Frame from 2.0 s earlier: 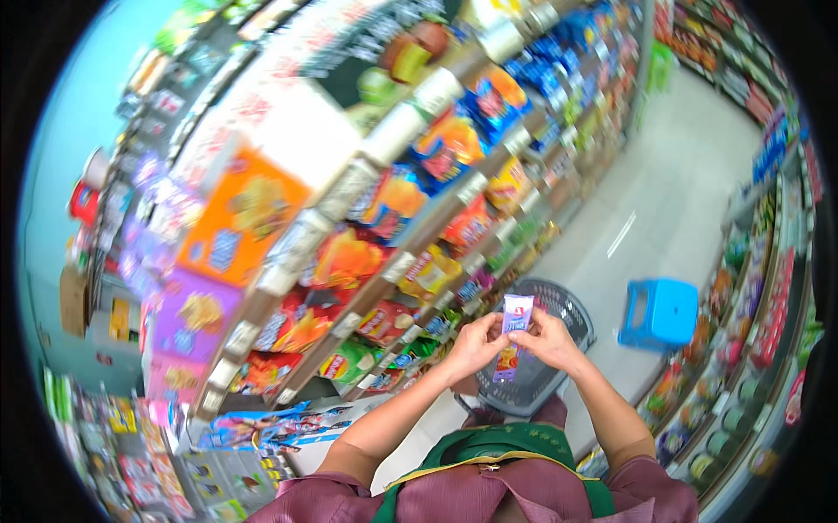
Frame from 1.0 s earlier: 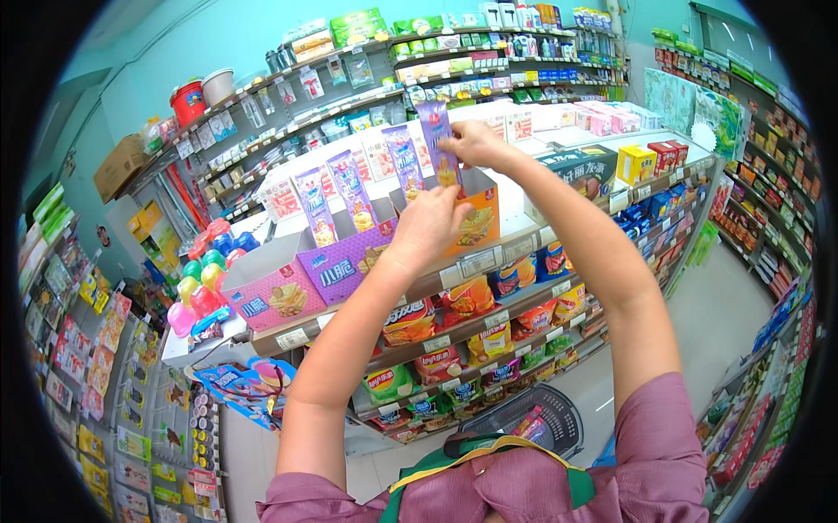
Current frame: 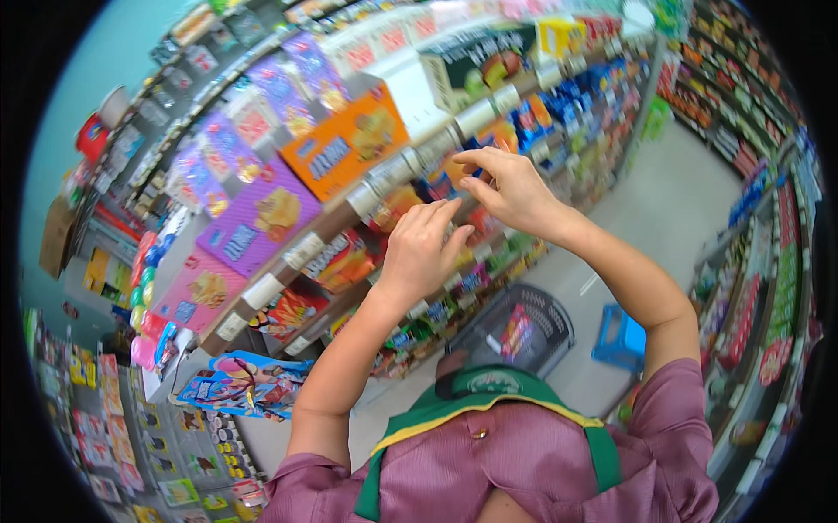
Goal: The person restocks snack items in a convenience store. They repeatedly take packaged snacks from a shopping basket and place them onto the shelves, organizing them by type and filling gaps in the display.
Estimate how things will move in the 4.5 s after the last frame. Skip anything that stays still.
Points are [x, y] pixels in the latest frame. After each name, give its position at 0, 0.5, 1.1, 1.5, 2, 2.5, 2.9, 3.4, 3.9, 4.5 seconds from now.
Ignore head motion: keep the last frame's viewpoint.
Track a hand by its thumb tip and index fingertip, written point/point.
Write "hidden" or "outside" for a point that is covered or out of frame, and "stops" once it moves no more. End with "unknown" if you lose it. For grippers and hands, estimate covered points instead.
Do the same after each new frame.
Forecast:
pink wafer snack pack: [511, 327] [511, 327] [511, 327] [511, 327] [505, 328] [510, 327] [447, 302] [111, 279] [146, 246] [134, 271]
left hand: [464, 230]/[455, 202] [511, 324]/[508, 311] [504, 356]/[498, 357] [495, 342]/[491, 343] [498, 345]/[490, 339] [510, 343]/[506, 335] [456, 326]/[448, 309] [145, 296]/[131, 265] [166, 261]/[156, 242] [141, 269]/[129, 253]
right hand: [465, 178]/[458, 155] [529, 316]/[531, 307] [508, 360]/[512, 359] [511, 329]/[514, 328] [505, 325]/[508, 323] [517, 318]/[514, 310] [455, 320]/[444, 299] [127, 297]/[126, 261] [162, 260]/[168, 246] [160, 237]/[161, 207]

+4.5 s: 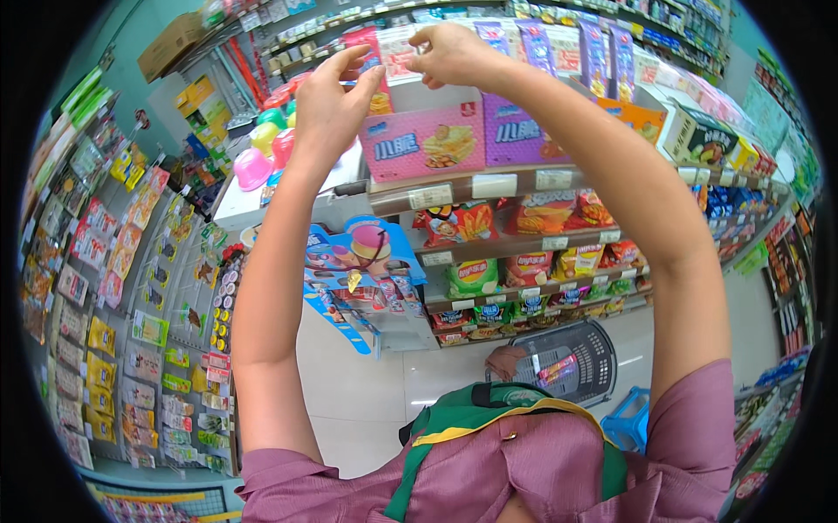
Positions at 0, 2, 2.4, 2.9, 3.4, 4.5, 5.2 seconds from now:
pink wafer snack pack: [557, 367] [556, 369] [549, 367] [576, 359] [622, 309] [400, 71] [412, 68]
left hand: [388, 72]/[372, 52] [529, 370]/[526, 370] [530, 373]/[525, 374] [567, 364]/[563, 359] [618, 319]/[612, 304] [437, 118]/[426, 101] [547, 201]/[548, 175]
right hand: [411, 68]/[419, 46] [535, 373]/[540, 378] [534, 376]/[538, 383] [561, 371]/[565, 376] [615, 325]/[614, 312] [419, 94]/[430, 97] [558, 166]/[554, 140]

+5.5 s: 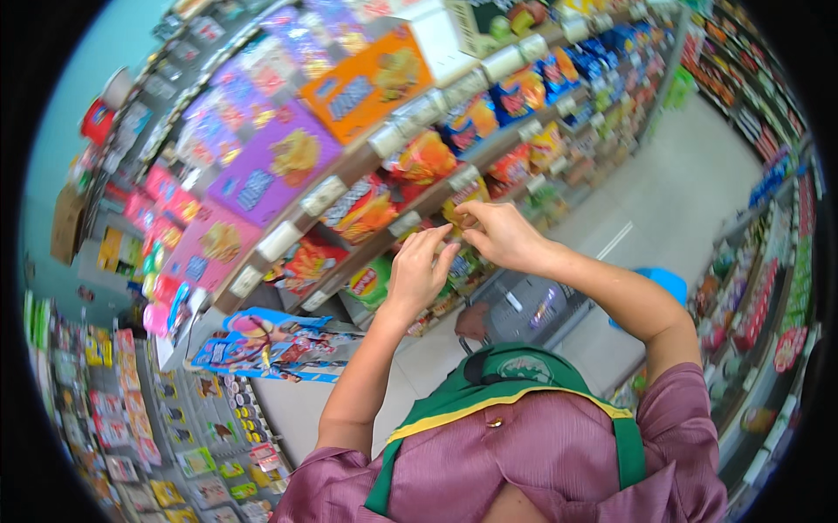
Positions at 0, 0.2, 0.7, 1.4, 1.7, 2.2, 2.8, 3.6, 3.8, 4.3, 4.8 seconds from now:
purple wafer snack pack: [542, 307] [542, 307] [542, 307] [542, 307] [545, 310] [543, 299] [563, 281] [375, 42] [260, 9] [240, 112] [213, 153]
left hand: [454, 246]/[448, 228] [509, 270]/[502, 255] [535, 322]/[530, 317] [518, 324]/[513, 328] [519, 325]/[514, 330] [532, 313]/[522, 312] [561, 288]/[554, 279] [330, 132]/[300, 94] [250, 130]/[222, 105] [258, 152]/[242, 133] [204, 151]/[163, 166]
right hand: [469, 230]/[463, 211] [524, 265]/[523, 249] [546, 315]/[548, 309] [534, 319]/[543, 321] [536, 317]/[547, 319] [532, 316]/[541, 316] [561, 291]/[566, 278] [371, 75]/[362, 61] [251, 31]/[251, 26] [271, 104]/[265, 83] [281, 93]/[276, 75]

